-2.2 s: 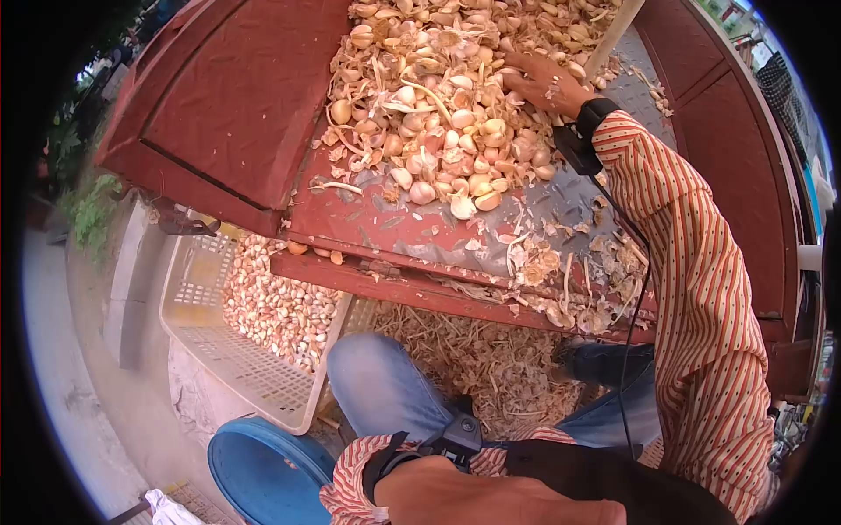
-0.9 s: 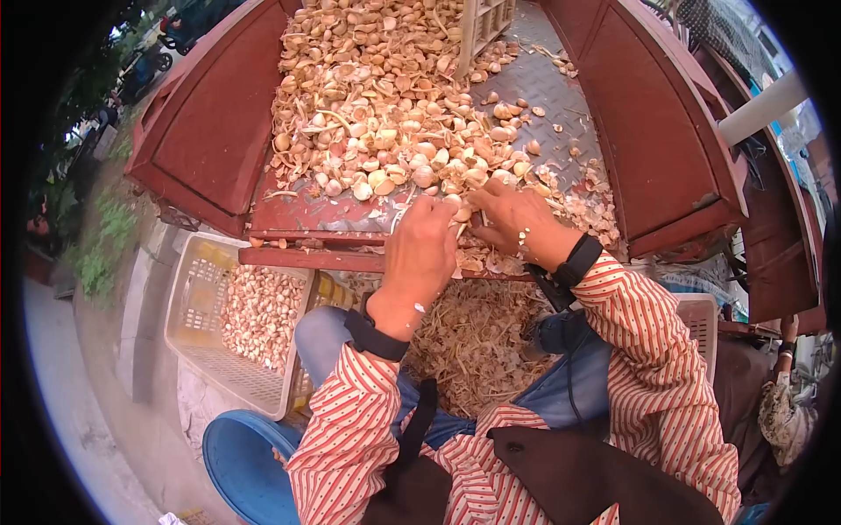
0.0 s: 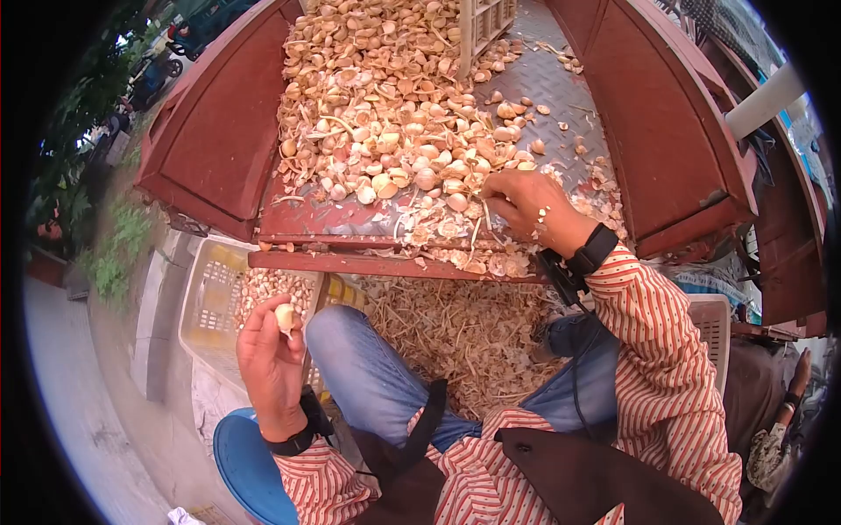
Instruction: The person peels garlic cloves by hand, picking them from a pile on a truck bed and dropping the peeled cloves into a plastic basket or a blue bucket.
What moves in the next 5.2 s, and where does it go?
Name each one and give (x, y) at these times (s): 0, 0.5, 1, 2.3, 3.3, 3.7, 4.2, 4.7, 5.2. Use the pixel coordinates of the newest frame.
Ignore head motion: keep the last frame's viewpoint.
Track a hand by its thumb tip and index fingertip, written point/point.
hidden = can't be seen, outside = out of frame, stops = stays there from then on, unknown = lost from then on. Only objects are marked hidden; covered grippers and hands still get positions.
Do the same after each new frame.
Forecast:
pale garlic clove: (457, 202) (459, 208) (489, 259) hidden (470, 177) (442, 186) (450, 195) (459, 203) (456, 225)
small white garlic clove: hidden hidden hidden hidden (443, 198) (355, 241) hidden hidden hidden
left hand: (267, 312)/(281, 293) (306, 288)/(305, 272) (422, 202)/(424, 201) (419, 213)/(419, 206) (430, 196)/(443, 179) (340, 212)/(362, 202) (373, 225)/(375, 210) (456, 206)/(461, 202) (442, 216)/(460, 216)
right hand: (491, 202)/(492, 197) (461, 205)/(461, 195) (496, 284)/(480, 245) (642, 439)/(639, 445) (468, 187)/(472, 172) (455, 202)/(450, 185) (456, 200)/(456, 186) (464, 220)/(464, 194) (476, 221)/(466, 214)

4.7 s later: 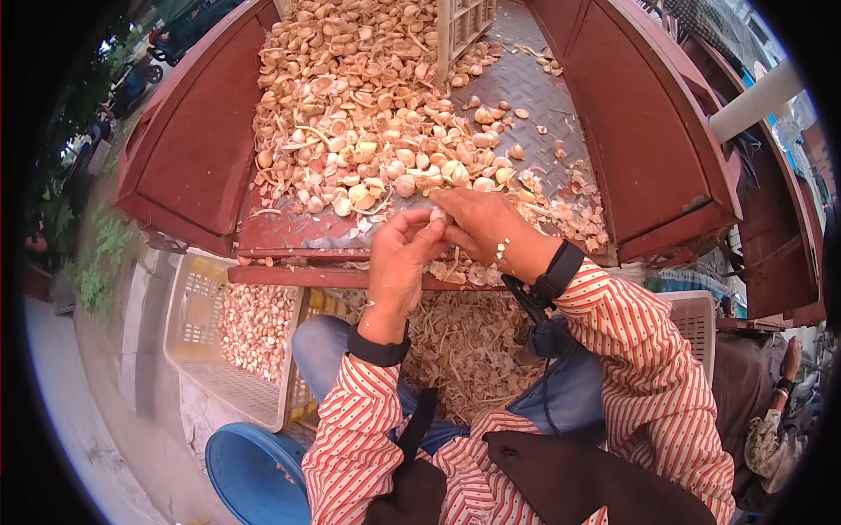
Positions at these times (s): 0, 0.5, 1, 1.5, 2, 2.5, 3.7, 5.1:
pale garlic clove: (436, 215) (434, 238) (455, 257) (444, 277) hidden hidden hidden hidden
cream garlic clove: hidden hidden hidden hidden hidden (457, 171) (469, 239) (436, 310)
left hand: (433, 218)/(439, 213) (420, 228)/(438, 227) (444, 245)/(463, 244) (428, 259)/(457, 254) (215, 278)/(222, 268) (461, 206)/(458, 194) (458, 244)/(457, 230) (422, 291)/(439, 286)
right hand: (443, 231)/(442, 205) (454, 233)/(444, 226) (457, 250)/(473, 246) (492, 207)/(496, 201) (463, 255)/(454, 233) (486, 233)/(486, 226) (478, 247)/(479, 236) (512, 218)/(511, 208)

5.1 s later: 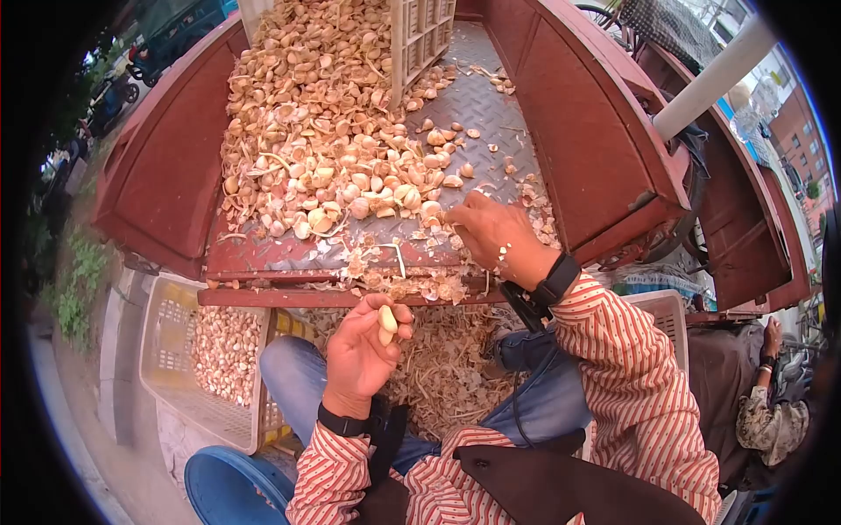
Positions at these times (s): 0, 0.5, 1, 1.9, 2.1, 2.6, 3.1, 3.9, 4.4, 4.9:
tan garlic clove: hidden (429, 245) (415, 269) (202, 455) (241, 497) hidden hidden hidden hidden hidden
large round garlic clove: hidden hidden hidden hidden hidden hidden hidden (326, 339) (284, 397) hidden
left hand: (372, 304)/(388, 299) (423, 254)/(419, 238) (413, 272)/(413, 264) (193, 447)/(196, 443) (233, 488)/(236, 491) (220, 436)/(220, 428) (336, 277)/(365, 273) (289, 338)/(321, 327) (269, 376)/(284, 374) (286, 368)/(289, 361)
right hand: (459, 232)/(458, 223) (430, 245)/(433, 241) (425, 268)/(422, 254) (410, 216)/(407, 213) (404, 212)/(404, 211) (377, 225)/(366, 211) (363, 300)/(355, 285) (335, 352)/(323, 325) (395, 369)/(392, 367) (336, 369)/(341, 362)

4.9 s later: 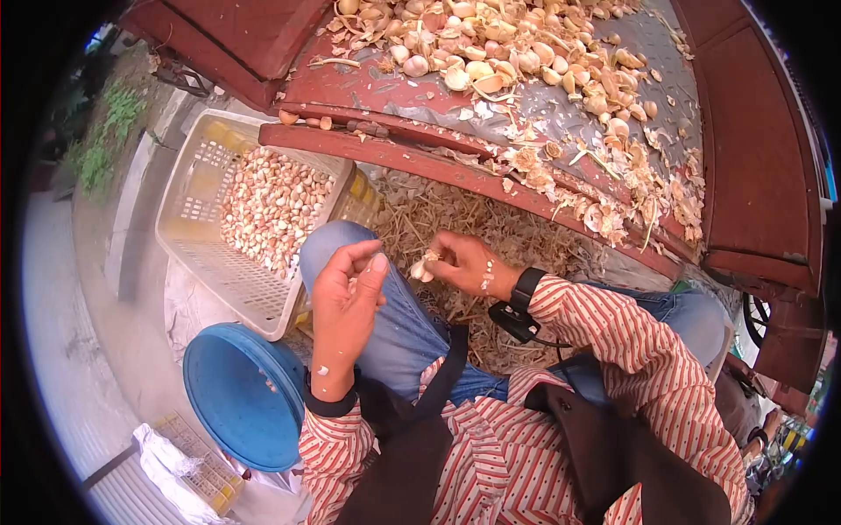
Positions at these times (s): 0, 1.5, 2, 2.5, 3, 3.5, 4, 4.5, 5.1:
large round garlic clove: hidden hidden hidden hidden (251, 275) (536, 241) hidden hidden hidden
pale garlic clove: (423, 268) (599, 164) hidden hidden hidden hidden hidden hidden hidden
left hand: (384, 261)/(383, 248) (599, 169)/(594, 147) unknown
right hand: (431, 268)/(437, 259) (621, 188)/(618, 185) (349, 225)/(338, 172) (549, 277)/(544, 264) (571, 262)/(567, 251) (624, 221)/(619, 205) (643, 165)/(646, 161) (640, 141)/(645, 139) (643, 139)/(642, 126)

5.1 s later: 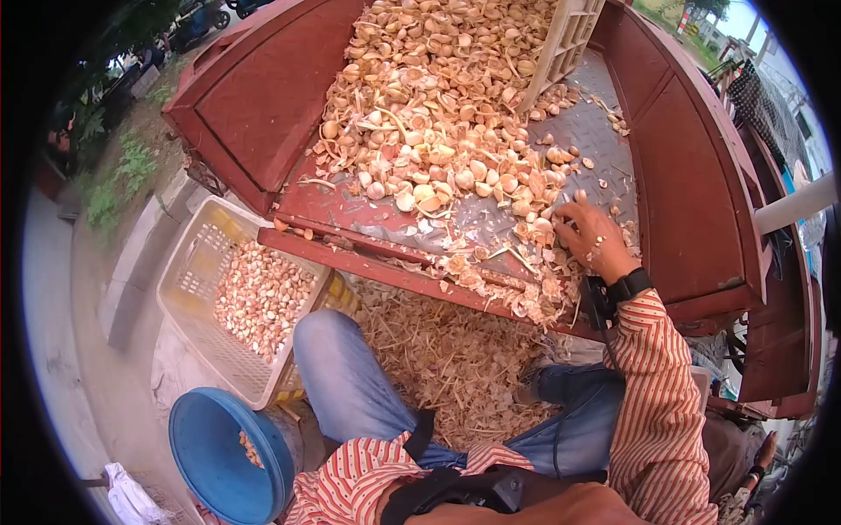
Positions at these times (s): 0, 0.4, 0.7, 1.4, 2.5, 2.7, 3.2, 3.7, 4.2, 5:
pale garlic clove: hidden hidden (550, 234) (504, 275) hidden hidden hidden hidden hidden hidden
pale garlic clove: hidden hidden hidden hidden (550, 248) (547, 248) (517, 272) (514, 284) (500, 293) (514, 303)
right hand: (563, 228)/(564, 216) (554, 232)/(554, 216) (546, 240)/(550, 231) (503, 293)/(499, 249) (549, 258)/(555, 239) (541, 257)/(546, 237) (511, 287)/(518, 262) (520, 310)/(528, 288) (516, 292)/(508, 285) (526, 299)/(518, 296)

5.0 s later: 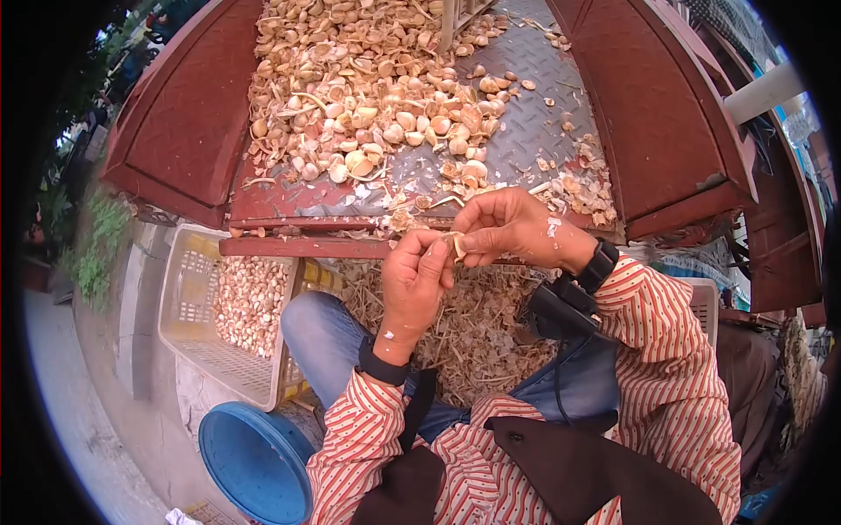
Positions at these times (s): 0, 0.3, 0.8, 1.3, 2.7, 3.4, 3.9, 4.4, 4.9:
pale garlic clove: (455, 247) (432, 258) (430, 258) hidden hidden hidden hidden hidden hidden
plump white garlic clove: (474, 171) (474, 171) (474, 171) (474, 171) (552, 303) hidden hidden hidden hidden
small white garlic clove: hidden hidden hidden hidden hidden hidden (443, 227) (417, 237) hidden
left hand: (443, 240)/(449, 244) (417, 248)/(436, 249) (439, 252)/(447, 245) (219, 280)/(207, 264) (256, 194)/(262, 186) (482, 169)/(486, 161) (431, 237)/(429, 216) (397, 242)/(404, 218) outside
right hand: (464, 241)/(458, 239) (463, 238)/(456, 228) (449, 254)/(451, 245) (497, 176)/(505, 170) (577, 322)/(537, 282) (692, 474)/(694, 481) (663, 485)/(659, 489) (468, 155)/(477, 148) (482, 164)/(472, 155)

